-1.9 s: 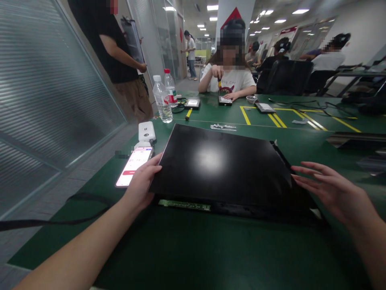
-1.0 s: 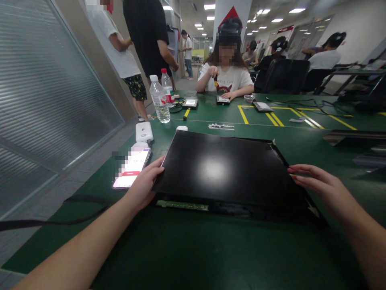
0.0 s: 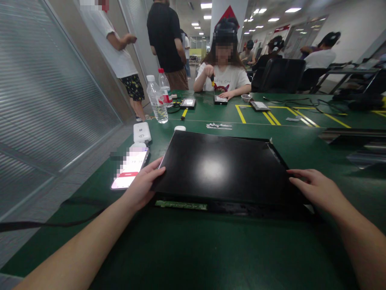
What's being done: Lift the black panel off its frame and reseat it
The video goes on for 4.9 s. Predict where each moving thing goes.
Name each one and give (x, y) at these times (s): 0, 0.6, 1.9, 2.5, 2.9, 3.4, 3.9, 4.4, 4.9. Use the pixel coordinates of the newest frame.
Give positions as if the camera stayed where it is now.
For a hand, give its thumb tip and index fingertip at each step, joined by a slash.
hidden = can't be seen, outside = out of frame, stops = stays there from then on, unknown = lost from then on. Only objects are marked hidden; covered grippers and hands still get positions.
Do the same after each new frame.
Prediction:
left hand: (171, 169)/(172, 155) (173, 169)/(170, 153) (173, 173)/(172, 160) (176, 177)/(173, 165) (176, 177)/(172, 164) (176, 182)/(173, 162) (170, 196)/(174, 171) (171, 195)/(177, 176) (170, 195)/(175, 184)

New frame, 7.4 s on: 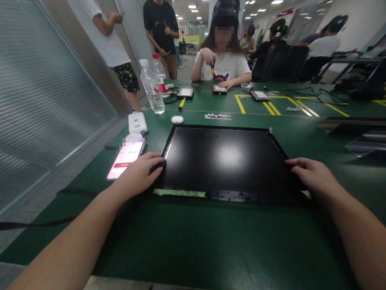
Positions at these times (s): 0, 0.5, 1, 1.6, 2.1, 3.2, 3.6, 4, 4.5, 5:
left hand: (164, 168)/(167, 162) (164, 168)/(167, 162) (164, 167)/(168, 161) (163, 165)/(167, 160) (161, 156)/(163, 146) (161, 158)/(162, 147) (164, 161)/(159, 146) (170, 163)/(169, 151) (164, 160)/(161, 168) (170, 161)/(164, 160)
right hand: (293, 169)/(283, 164) (292, 169)/(282, 164) (291, 169)/(282, 164) (292, 168)/(284, 165) (292, 168)/(286, 165) (292, 168)/(284, 165) (291, 168)/(282, 164) (290, 168)/(282, 164) (287, 167)/(279, 162) (282, 164)/(277, 156)

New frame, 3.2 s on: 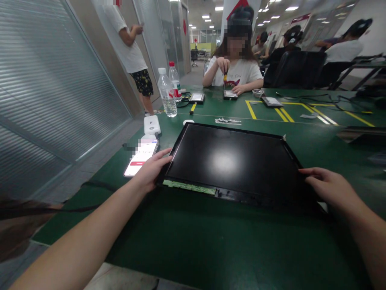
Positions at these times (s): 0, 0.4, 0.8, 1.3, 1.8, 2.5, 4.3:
black display panel: (235, 161) (233, 164) (232, 163) (230, 165) (226, 163) (249, 162) (346, 157)
black frame with green circuit strip: (239, 197) (238, 197) (238, 199) (238, 206) stops
left hand: (173, 158)/(174, 149) (176, 162)/(171, 147) (181, 164)/(181, 152) (177, 161)/(172, 168) (182, 162)/(175, 161) (181, 158)/(177, 153) (183, 173)/(185, 168)
right hand: (306, 178)/(298, 174) (304, 177)/(295, 173) (304, 177)/(295, 173) (300, 176)/(292, 171) (295, 172)/(289, 164) (319, 168)/(310, 168) (339, 176)/(357, 174)

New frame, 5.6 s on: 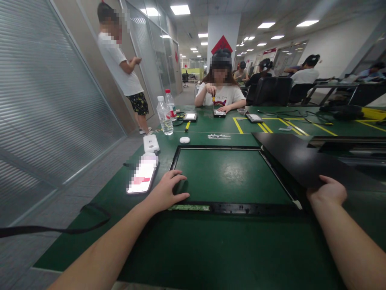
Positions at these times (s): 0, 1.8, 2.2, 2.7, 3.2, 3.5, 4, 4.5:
black display panel: hidden (228, 171) (217, 163) (219, 165) (220, 168) (221, 169) stops
left hand: (188, 195)/(188, 181) (158, 168)/(163, 152) (154, 168)/(161, 151) (162, 172)/(166, 157) (167, 177)/(168, 163) (168, 177)/(169, 163) (169, 178)/(170, 164) (170, 180)/(172, 166)

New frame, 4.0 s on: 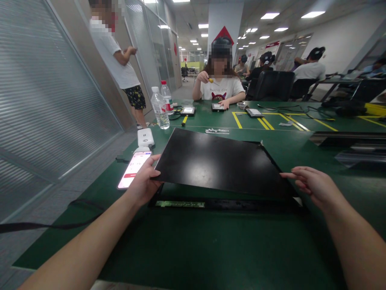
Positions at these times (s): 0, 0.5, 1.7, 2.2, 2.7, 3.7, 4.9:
left hand: (162, 173)/(163, 158) (163, 175)/(165, 161) (168, 166)/(169, 157) (167, 168)/(168, 159) (168, 168)/(168, 159) (169, 176)/(170, 171) (176, 195)/(178, 176)
right hand: (289, 171)/(294, 170) (281, 175)/(285, 175) (282, 174)/(282, 175) (284, 171)/(282, 174) stops

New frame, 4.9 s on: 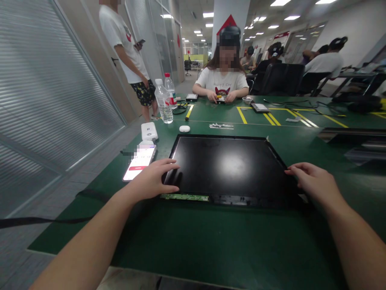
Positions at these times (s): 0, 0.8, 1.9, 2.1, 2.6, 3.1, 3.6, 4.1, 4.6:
left hand: (179, 188)/(181, 169) (179, 189)/(182, 168) (179, 186)/(184, 169) (180, 183)/(181, 168) (173, 173)/(176, 164) (173, 173)/(177, 164) (170, 168)/(170, 162) (169, 169)/(172, 167) (168, 162)/(174, 158)

